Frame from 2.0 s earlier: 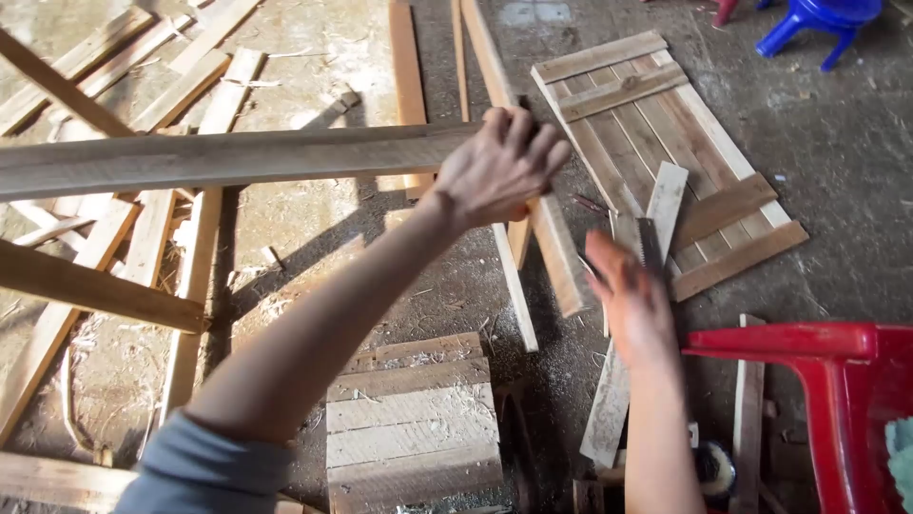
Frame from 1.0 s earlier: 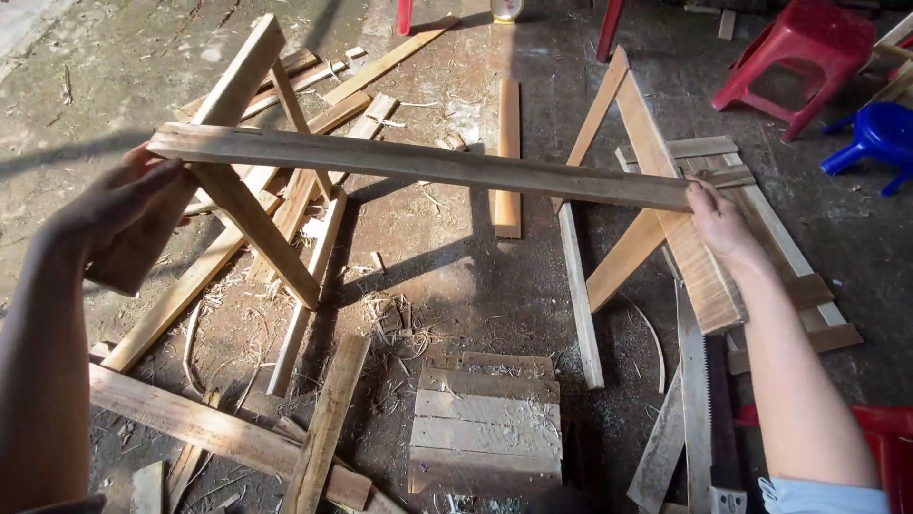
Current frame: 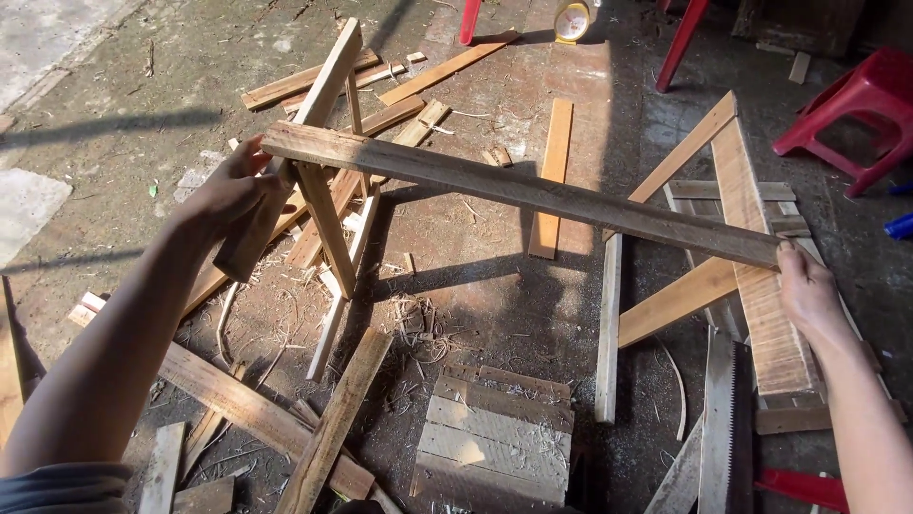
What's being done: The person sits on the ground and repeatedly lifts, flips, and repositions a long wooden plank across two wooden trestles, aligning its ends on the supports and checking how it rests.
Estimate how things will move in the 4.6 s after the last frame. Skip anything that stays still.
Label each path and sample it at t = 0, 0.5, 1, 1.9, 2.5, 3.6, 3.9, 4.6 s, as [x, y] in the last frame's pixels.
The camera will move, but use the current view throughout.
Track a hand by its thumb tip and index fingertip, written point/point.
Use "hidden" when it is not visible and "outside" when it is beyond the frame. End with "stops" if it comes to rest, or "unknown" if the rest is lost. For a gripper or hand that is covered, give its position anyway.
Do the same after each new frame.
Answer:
wooden frame of two trestles joined by a crossbar: [506, 188] [525, 227] [511, 208] [491, 228] [484, 265] [460, 391] [470, 411] [467, 406]
left hand: [276, 191]/[279, 137] [279, 233]/[281, 184] [266, 150]/[288, 161] [278, 162]/[280, 171] [227, 132]/[230, 124] [223, 294]/[234, 241] [203, 177]/[257, 165] [274, 133]/[266, 146]
right hand: [787, 251]/[776, 244] [805, 284]/[793, 276] [798, 265]/[782, 262] [741, 234]/[758, 242] [876, 247]/[871, 244] [777, 449]/[798, 416] outside [847, 256]/[828, 256]

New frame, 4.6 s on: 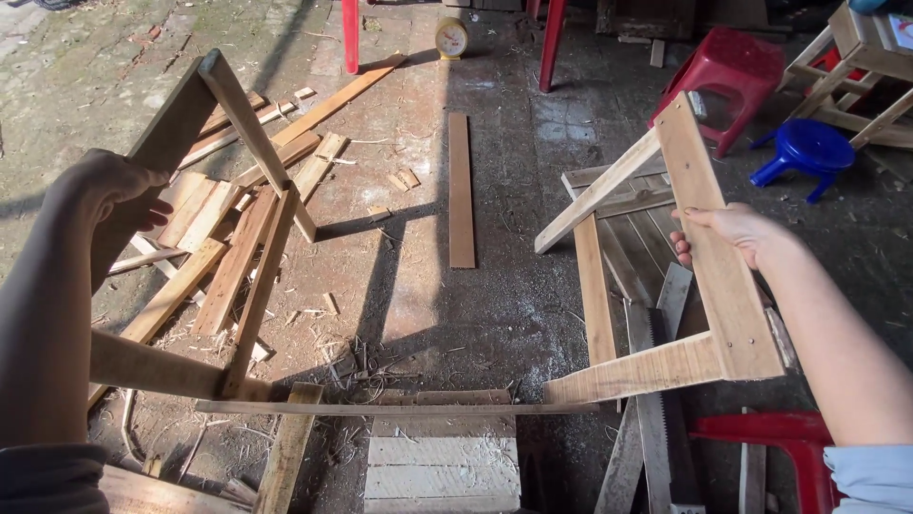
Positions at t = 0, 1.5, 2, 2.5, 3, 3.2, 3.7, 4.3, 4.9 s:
wooden frame of two trestles joined by a crossbar: [407, 410] [428, 299] [427, 298] [425, 297] [422, 294] [423, 292] [419, 287] [422, 281] [422, 295]
long rough plank with dark grain: [285, 464] [285, 464] [285, 464] [285, 464] [285, 464] [285, 464] [285, 464] [285, 464] [250, 467]
left hand: [160, 179]/[153, 193] [227, 389]/[233, 379] [235, 394]/[240, 386] [239, 403]/[241, 388] [248, 406]/[238, 384] [246, 415]/[235, 413] [343, 338]/[335, 337] [352, 321]/[348, 332] [294, 477]/[263, 453]
right hand: [688, 212]/[676, 215] [576, 418]/[577, 408] [578, 429]/[590, 401] [578, 428]/[596, 393] [582, 424]/[592, 389] [582, 423]/[592, 388] [590, 422]/[595, 393] [596, 428]/[602, 399] [582, 429]/[596, 390]

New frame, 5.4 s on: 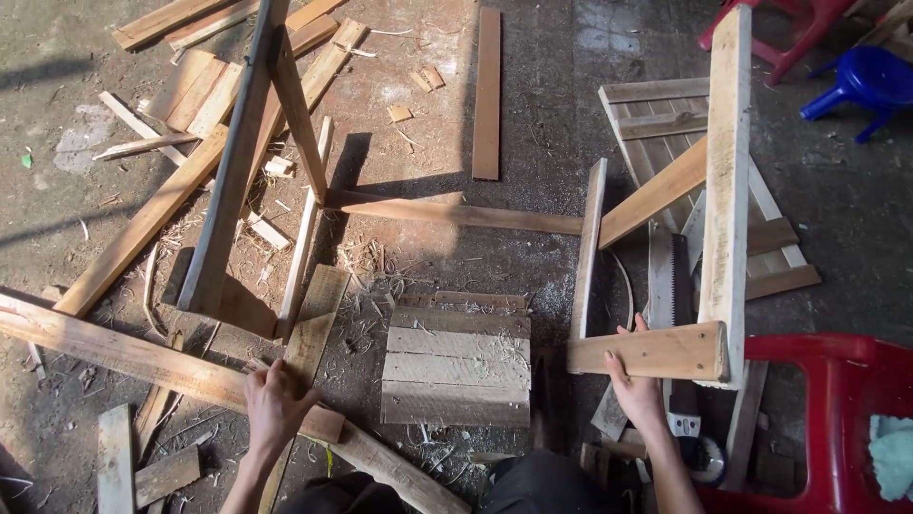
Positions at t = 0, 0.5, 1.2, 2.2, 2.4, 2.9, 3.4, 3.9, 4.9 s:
wooden frame of two trestles joined by a crossbar: [456, 214] [457, 217] [456, 211] [484, 203] [493, 202] [488, 209] [470, 201] stops
long rough plank with dark grain: [295, 383] [219, 352] [162, 282] [500, 95] [491, 103] [539, 112] [473, 124] [494, 96] [492, 110]
left hand: [320, 394]/[283, 359] [252, 392]/[198, 329] [184, 348]/[140, 253] [624, 150]/[640, 92] [616, 170]/[640, 103] [329, 124]/[280, 42] [211, 120]/[205, 112] [201, 113]/[211, 117] [187, 100]/[182, 110]
right hand: [612, 357]/[641, 318] [626, 365]/[642, 327] [623, 367]/[650, 324] [634, 371]/[643, 342] [637, 369]/[644, 341] [625, 384]/[649, 338] [810, 225]/[810, 200] [745, 169]/[732, 170] [741, 188]/[740, 180]

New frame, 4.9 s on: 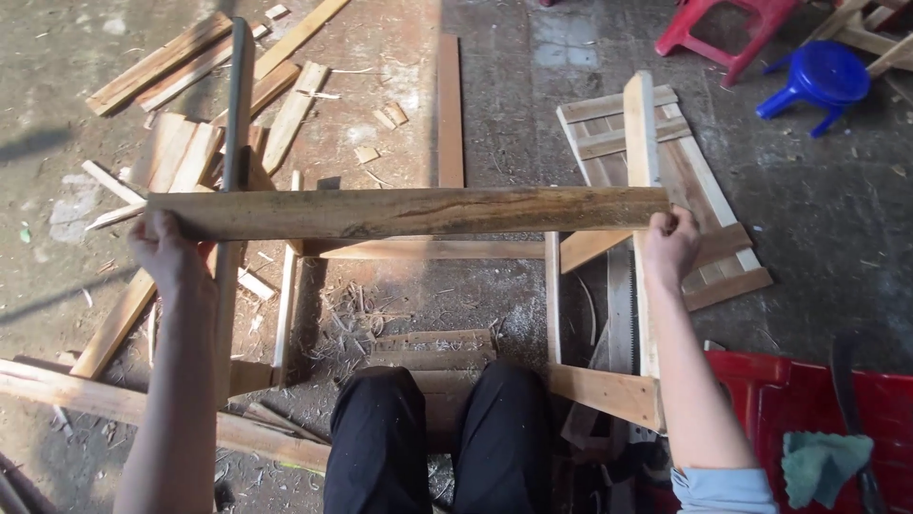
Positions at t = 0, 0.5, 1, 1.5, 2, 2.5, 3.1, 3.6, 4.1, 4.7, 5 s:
long rough plank with dark grain: [409, 213] [421, 211] [441, 210] [448, 187] [439, 184] [431, 185] [431, 187] [447, 182] [451, 187] [439, 180] [437, 182]
left hand: [158, 210]/[156, 215] [166, 209]/[167, 202] [184, 228]/[181, 205] [193, 178]/[185, 161] [203, 175]/[195, 155] [204, 177]/[195, 160] [203, 181]/[194, 167] [256, 220]/[187, 166] [249, 213]/[197, 183] [243, 206]/[201, 181] [243, 206]/[200, 181]
right hand: [665, 223]/[666, 213] [678, 221]/[672, 212] [684, 225]/[679, 213] [686, 228]/[680, 216] [677, 218]/[675, 210] [678, 215]/[676, 208] [668, 216]/[669, 210] [669, 209]/[669, 206] [675, 208]/[673, 206] [674, 199]/[677, 203] [674, 200]/[678, 202]

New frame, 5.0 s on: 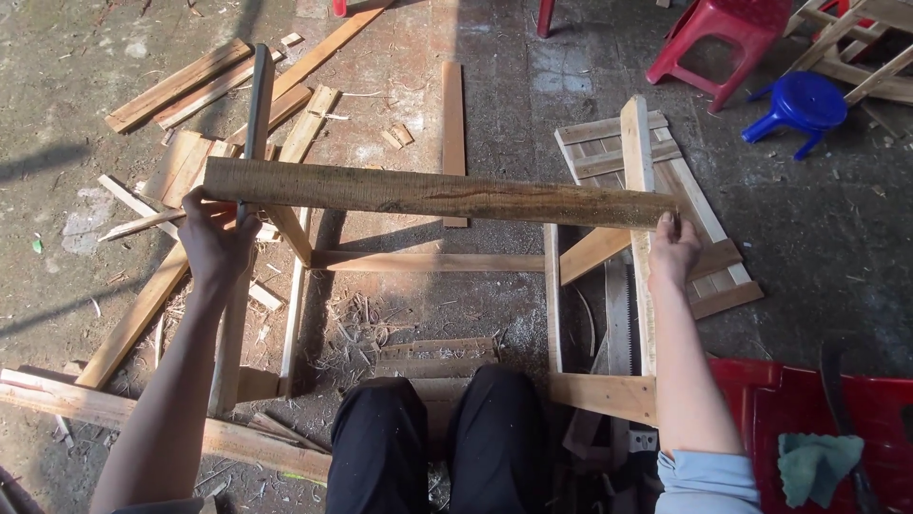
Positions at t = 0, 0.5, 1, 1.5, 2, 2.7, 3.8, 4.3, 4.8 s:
left hand: [252, 218]/[213, 194] [252, 225]/[197, 179] [256, 218]/[207, 174] [244, 211]/[191, 167] [223, 217]/[202, 177] [218, 201]/[208, 190] [211, 207]/[202, 195] [214, 189]/[209, 200] [227, 191]/[224, 191]
right hand: [667, 212]/[671, 215] [615, 231]/[678, 207] [633, 241]/[674, 201] [634, 252]/[669, 212] [640, 250]/[671, 219] [641, 248]/[666, 225] [647, 252]/[664, 222] [650, 248]/[671, 220] [658, 247]/[672, 216]

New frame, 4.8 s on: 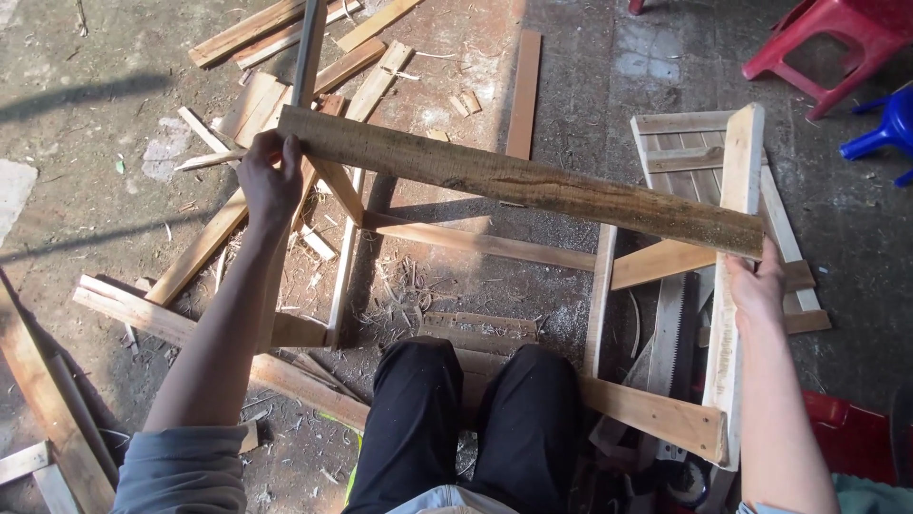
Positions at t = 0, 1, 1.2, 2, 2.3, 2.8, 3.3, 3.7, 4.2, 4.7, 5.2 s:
wooden frame of two trestles joined by a crossbar: [481, 243] [457, 240] [455, 240] [463, 251] [479, 233] [481, 240] [479, 233] [475, 235] [476, 232] [477, 234] [487, 246]
long rough plank with dark grain: [516, 181] [528, 181] [529, 182] [494, 190] [496, 174] [482, 168] [500, 157] [493, 163] [493, 163] [509, 166] [497, 167]
low slatted wooden stool: [481, 351] [481, 351] [481, 351] [481, 351] [481, 351] [481, 351] [481, 351] [474, 373] [476, 371] [478, 367] [472, 382]
left hand: [296, 141]/[292, 141] [309, 141]/[299, 144] [312, 144]/[302, 143] [285, 146]/[274, 138] [277, 135]/[271, 124] [264, 127]/[257, 119] [479, 322]/[480, 304] [485, 340]/[464, 302] [476, 352]/[456, 313] [490, 353]/[485, 315] [485, 352]/[463, 340]
right hand: [733, 264]/[755, 233] [743, 260]/[762, 233] [748, 263]/[768, 236] [719, 267]/[746, 246] [734, 253]/[741, 231] [735, 239]/[741, 222] [745, 236]/[753, 217] [743, 237]/[749, 218] [740, 235]/[743, 215] [744, 241]/[747, 221] [734, 240]/[737, 223]

